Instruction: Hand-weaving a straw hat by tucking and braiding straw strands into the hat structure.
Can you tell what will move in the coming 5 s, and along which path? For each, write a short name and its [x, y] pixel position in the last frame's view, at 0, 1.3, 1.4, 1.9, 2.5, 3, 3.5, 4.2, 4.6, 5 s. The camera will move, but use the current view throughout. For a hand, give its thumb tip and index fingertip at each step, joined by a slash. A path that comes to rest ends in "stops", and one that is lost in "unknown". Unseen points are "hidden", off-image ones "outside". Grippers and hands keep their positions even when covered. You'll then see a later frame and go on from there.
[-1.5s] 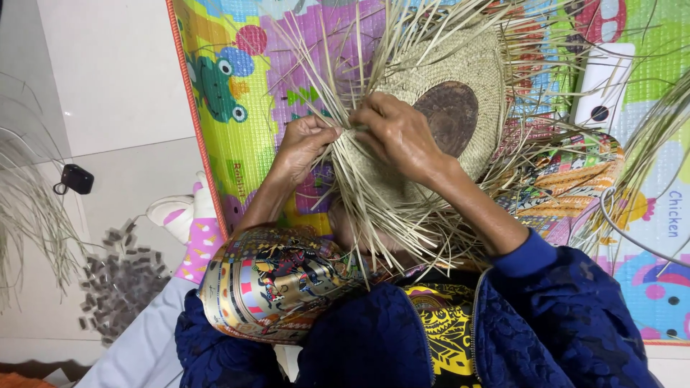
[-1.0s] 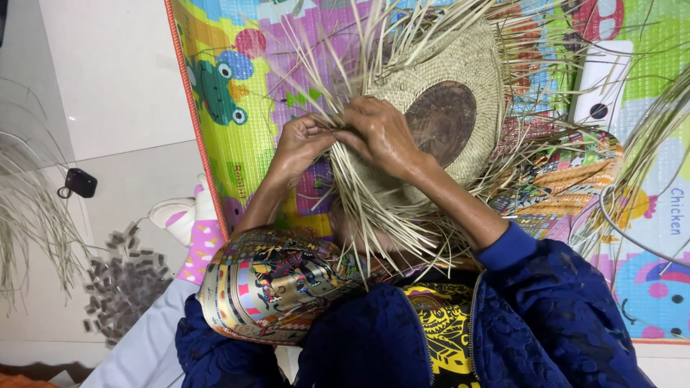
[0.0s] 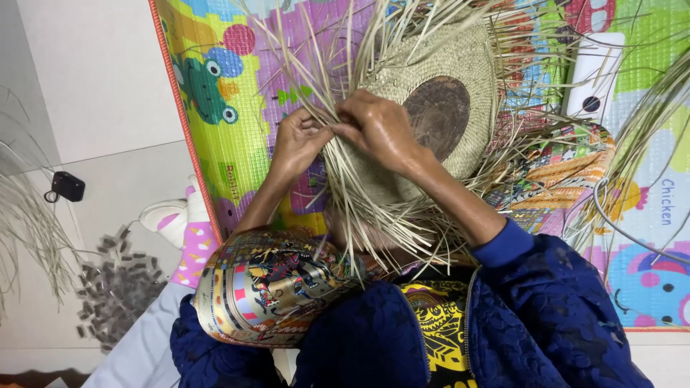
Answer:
right hand: [336, 123]/[342, 114] [350, 131]/[350, 131] [352, 134]/[352, 133] [346, 93]/[343, 80] [351, 123]/[345, 112] [347, 120]/[347, 111] [356, 145]/[359, 144] [346, 116]/[348, 112] [357, 104]/[353, 110] [351, 133]/[356, 134]

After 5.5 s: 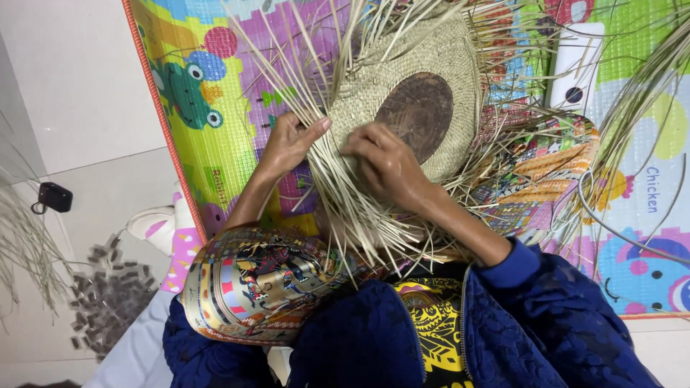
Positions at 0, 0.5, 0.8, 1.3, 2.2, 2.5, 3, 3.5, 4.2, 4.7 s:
left hand: [323, 120]/[301, 137] [305, 97]/[302, 131] [292, 102]/[313, 114] [310, 120]/[310, 134] [312, 137]/[315, 132] [317, 138]/[315, 136] [313, 134]/[314, 134] [316, 132]/[317, 138] [318, 139]/[316, 131] [309, 139]/[309, 137]
right hand: [358, 153]/[348, 151] [334, 213]/[337, 210] [336, 218]/[339, 217] [328, 224]/[330, 220] [325, 150]/[332, 147] [352, 82]/[318, 86] [322, 151]/[327, 150] [336, 118]/[333, 107] [331, 136]/[328, 127] [336, 132]/[326, 124]

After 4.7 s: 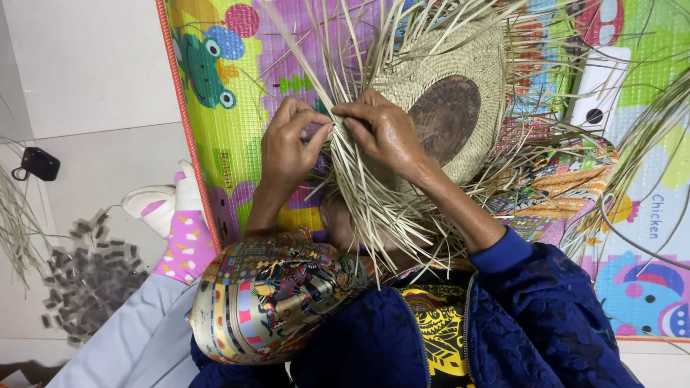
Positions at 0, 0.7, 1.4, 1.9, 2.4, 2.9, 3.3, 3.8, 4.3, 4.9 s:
left hand: [322, 127]/[322, 125] [323, 119]/[325, 115] [327, 130]/[334, 123] [329, 127]/[334, 122] [332, 119]/[333, 126] [342, 128]/[338, 127] [336, 125]/[335, 125] [343, 134]/[339, 130] [340, 126]/[340, 125] [343, 125]/[341, 119]
right hand: [350, 122]/[340, 112] [352, 145]/[344, 136] [344, 146]/[349, 136] [347, 157]/[346, 150] [348, 135]/[342, 124] [346, 127]/[335, 112] [343, 131]/[338, 124] [339, 133]/[342, 102] [353, 136]/[342, 122] [345, 132]/[342, 115]

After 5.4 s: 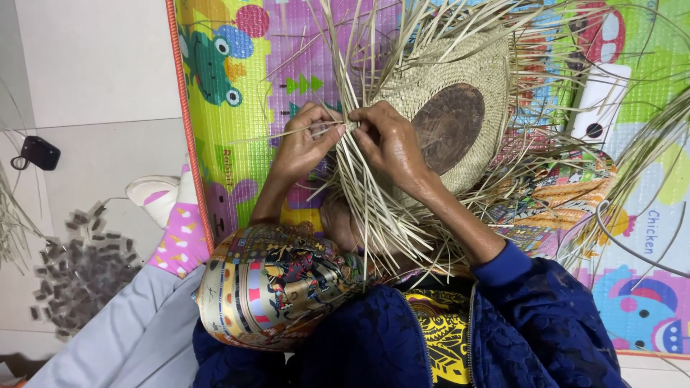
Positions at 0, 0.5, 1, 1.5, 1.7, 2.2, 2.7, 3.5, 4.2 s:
left hand: [345, 128]/[343, 126] [349, 127]/[347, 124] [349, 129]/[351, 122] [347, 128]/[347, 123] [349, 126]/[347, 119] [344, 123]/[347, 127] [191, 93]/[160, 73] [264, 107]/[250, 121] [337, 123]/[339, 132]
right hand: [358, 132]/[353, 117] [357, 132]/[353, 120] [362, 117]/[356, 110] [351, 126]/[351, 119] [352, 131]/[351, 121] [367, 147]/[356, 142] [356, 151]/[352, 140] [356, 159]/[351, 146] [360, 149]/[355, 133]

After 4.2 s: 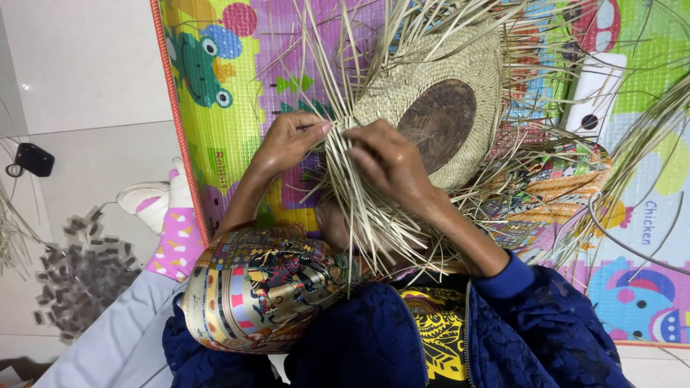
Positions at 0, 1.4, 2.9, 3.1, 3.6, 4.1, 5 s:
left hand: [328, 125]/[331, 135] [335, 130]/[345, 135] [331, 134]/[331, 119] [332, 132]/[332, 114] [336, 133]/[338, 125] [338, 128]/[337, 115] [338, 131]/[337, 127]
right hand: [352, 151]/[347, 135] [351, 129]/[344, 128] [341, 146]/[339, 143] [337, 148]/[338, 143] [335, 128]/[343, 123] [349, 137]/[346, 141] [346, 130]/[344, 121]

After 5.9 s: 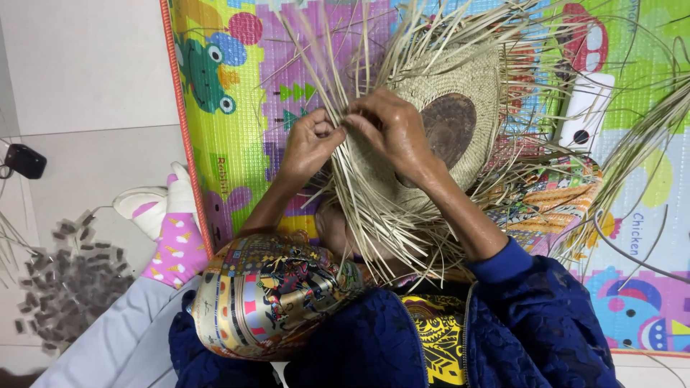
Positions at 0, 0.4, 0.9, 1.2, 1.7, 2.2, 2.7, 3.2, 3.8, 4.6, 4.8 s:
left hand: [347, 129]/[345, 128] [345, 130]/[345, 128] [347, 114]/[335, 143] [347, 115]/[330, 143] [337, 113]/[331, 133] [356, 121]/[344, 143] [360, 124]/[359, 123] [360, 122]/[356, 122] [353, 126]/[348, 121] [347, 124]/[344, 126] [343, 125]/[338, 128]
right hand: [351, 119]/[350, 113] [351, 134]/[353, 131] [359, 156]/[360, 159] [361, 179]/[363, 182] [374, 181]/[364, 180] [367, 128]/[362, 117] [372, 129]/[366, 116] [370, 130]/[360, 118] [367, 128]/[374, 126] [366, 142]/[371, 142] [364, 143]/[370, 144]

